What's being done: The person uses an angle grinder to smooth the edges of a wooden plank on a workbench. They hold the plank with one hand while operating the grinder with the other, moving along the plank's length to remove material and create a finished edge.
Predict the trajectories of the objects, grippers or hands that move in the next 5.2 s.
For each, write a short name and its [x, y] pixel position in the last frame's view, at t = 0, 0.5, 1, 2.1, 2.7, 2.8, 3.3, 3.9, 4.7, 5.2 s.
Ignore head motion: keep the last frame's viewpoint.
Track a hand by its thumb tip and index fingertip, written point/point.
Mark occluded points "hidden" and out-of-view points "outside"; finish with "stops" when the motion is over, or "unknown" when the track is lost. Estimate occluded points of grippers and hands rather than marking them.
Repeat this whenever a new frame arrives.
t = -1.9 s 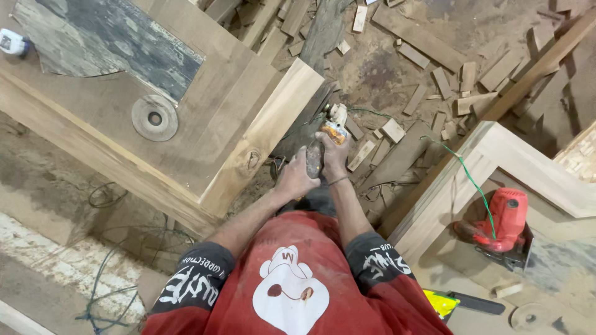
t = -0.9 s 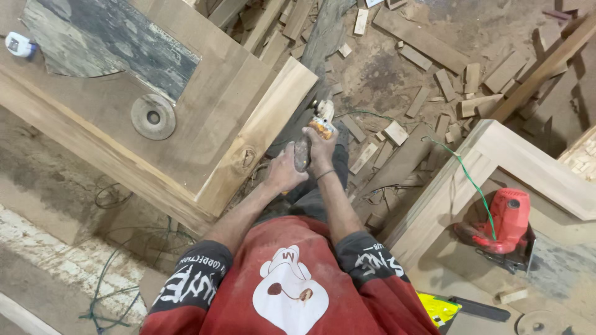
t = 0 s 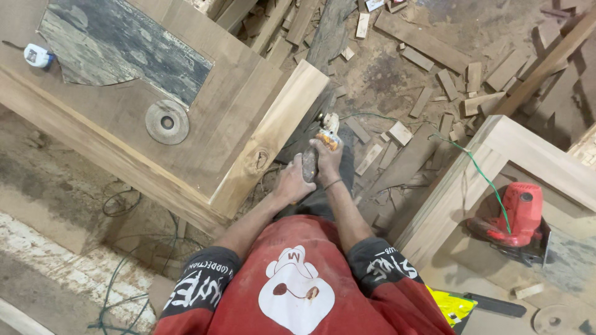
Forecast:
dusty angle grinder: [322, 143] [321, 139] [318, 149] [316, 151] [317, 146] [319, 148] [327, 130] [314, 154] [320, 144] [315, 162]
left hand: [312, 183]/[300, 155] [311, 180]/[298, 148] [308, 189]/[297, 161] [307, 190]/[294, 162] [308, 188]/[296, 160] [310, 188]/[298, 162] [317, 175]/[301, 140] [308, 194]/[296, 168] [310, 187]/[295, 155] [305, 202]/[292, 170]
right hand: [311, 138]/[327, 131] [310, 132]/[327, 126] [308, 144]/[324, 137] [305, 146]/[321, 139] [307, 142]/[323, 135] [308, 143]/[324, 136] [317, 127]/[333, 121] [304, 150]/[320, 143] [311, 142]/[327, 135] [306, 158]/[319, 151]

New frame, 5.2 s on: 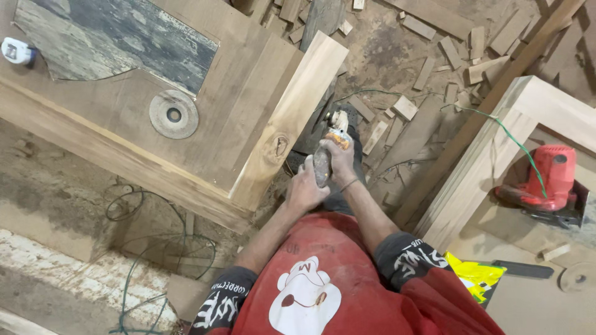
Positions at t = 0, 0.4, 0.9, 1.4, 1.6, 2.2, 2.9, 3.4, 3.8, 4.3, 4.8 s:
dusty angle grinder: [332, 143] [341, 120] [349, 107] [334, 141] [342, 123] [323, 147] [346, 109] [325, 141] [294, 183] [291, 204] [346, 111]
left hand: [325, 186]/[308, 153] [330, 171]/[315, 132] [338, 161]/[321, 121] [327, 189]/[310, 151] [333, 174]/[315, 136] [312, 198]/[296, 161] [338, 155]/[318, 124] [318, 185]/[298, 155] [288, 225]/[270, 198] [292, 241]/[273, 219] [336, 160]/[319, 128]
right hand: [322, 139]/[334, 131] [333, 115]/[342, 106] [341, 103]/[350, 95] [326, 135]/[335, 126] [334, 118]/[339, 112] [315, 146]/[329, 136] [338, 99]/[350, 90] [315, 135]/[330, 126] [282, 180]/[299, 168] [281, 203]/[293, 194] [336, 104]/[348, 95]

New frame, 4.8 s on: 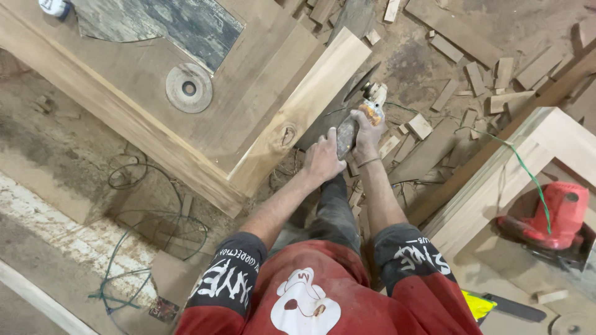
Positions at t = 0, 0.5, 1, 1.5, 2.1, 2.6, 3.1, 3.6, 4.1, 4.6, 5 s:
dusty angle grinder: [361, 115] [346, 127] [294, 186] [282, 211] [298, 182] [261, 227] [268, 231] [269, 220] [251, 246] [257, 247] [249, 246]
left hand: [343, 163]/[331, 129] [332, 173]/[317, 139] [282, 226]/[268, 195] [274, 250]/[261, 222] [287, 225]/[273, 194] [251, 265]/[240, 236] [259, 264]/[249, 237] [256, 260]/[246, 228] [242, 286]/[232, 254] [241, 290]/[236, 253] [232, 288]/[228, 251]
right hand: [353, 107]/[366, 100] [340, 121]/[356, 114] [284, 181]/[301, 174] [272, 206]/[289, 197] [291, 175]/[307, 166] [252, 224]/[266, 215] [260, 228]/[267, 222] [261, 214]/[272, 207] [243, 242]/[250, 235] [252, 244]/[256, 238] [245, 243]/[250, 236]

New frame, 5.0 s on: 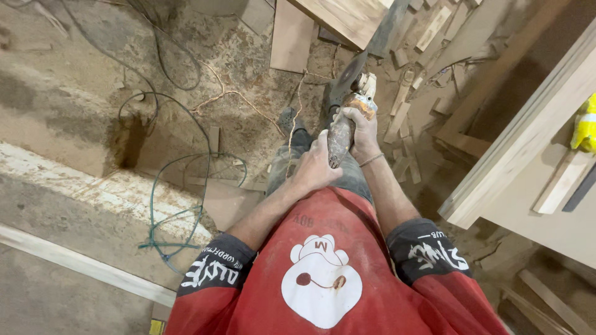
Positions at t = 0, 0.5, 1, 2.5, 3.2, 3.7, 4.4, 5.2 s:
dusty angle grinder: [352, 114] [353, 110] [371, 84] [368, 77] [350, 116] [357, 107] [376, 78] [360, 102]
left hand: [339, 168]/[322, 128] [338, 165]/[323, 123] [356, 144]/[338, 102] [357, 136]/[336, 95] [342, 169]/[325, 129] [346, 162]/[327, 121] [361, 138]/[343, 95] [348, 157]/[330, 116]
right hand: [346, 110]/[347, 104] [348, 106]/[348, 101] [364, 82]/[367, 76] [361, 72]/[370, 64] [343, 112]/[352, 103] [350, 103]/[354, 96] [370, 75]/[370, 71] [355, 98]/[356, 93]

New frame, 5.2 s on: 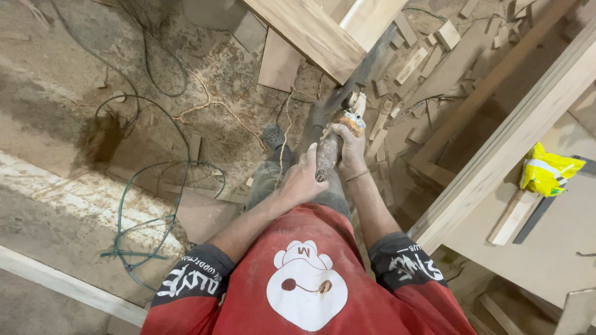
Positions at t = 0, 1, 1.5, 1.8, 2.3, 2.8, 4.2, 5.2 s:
dusty angle grinder: [340, 130] [334, 141] [340, 133] [352, 113] [341, 133] [330, 146] [346, 112] [386, 89]
left hand: [325, 181]/[311, 140] [320, 195]/[305, 152] [325, 186]/[309, 144] [335, 167]/[321, 125] [327, 188]/[310, 145] [317, 196]/[303, 156] [330, 165]/[315, 122] [368, 137]/[357, 95]
right hand: [336, 126]/[337, 121] [328, 138]/[329, 132] [335, 129]/[336, 124] [348, 109]/[348, 105] [336, 130]/[336, 125] [324, 142]/[326, 138] [338, 107]/[348, 100] [378, 81]/[387, 75]

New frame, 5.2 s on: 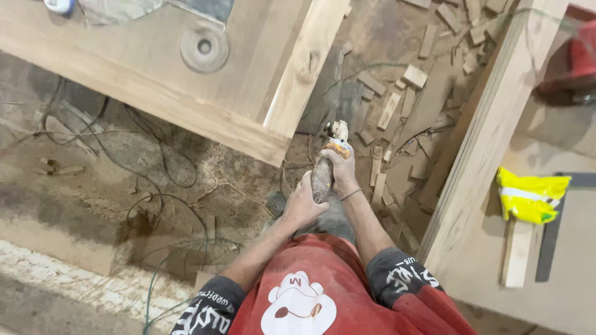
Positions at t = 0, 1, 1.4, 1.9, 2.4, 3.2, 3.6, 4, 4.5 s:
dusty angle grinder: [332, 156] [360, 57] [326, 133] [292, 210] [311, 175] [292, 208] [315, 211] [350, 207] [363, 200]
left hand: [326, 202]/[308, 168] [357, 105]/[334, 72] [326, 182]/[302, 150] [295, 255]/[274, 225] [311, 221]/[290, 190] [296, 256]/[271, 225] [313, 260]/[291, 225] [284, 178]/[260, 154] [287, 158]/[265, 138]
right hand: [323, 152]/[331, 144] [351, 56]/[362, 46] [319, 130]/[332, 119] [285, 211]/[298, 196] [303, 171]/[314, 162] [286, 207]/[298, 195] [308, 206]/[314, 198] [351, 193]/[354, 187] [364, 188]/[364, 180]

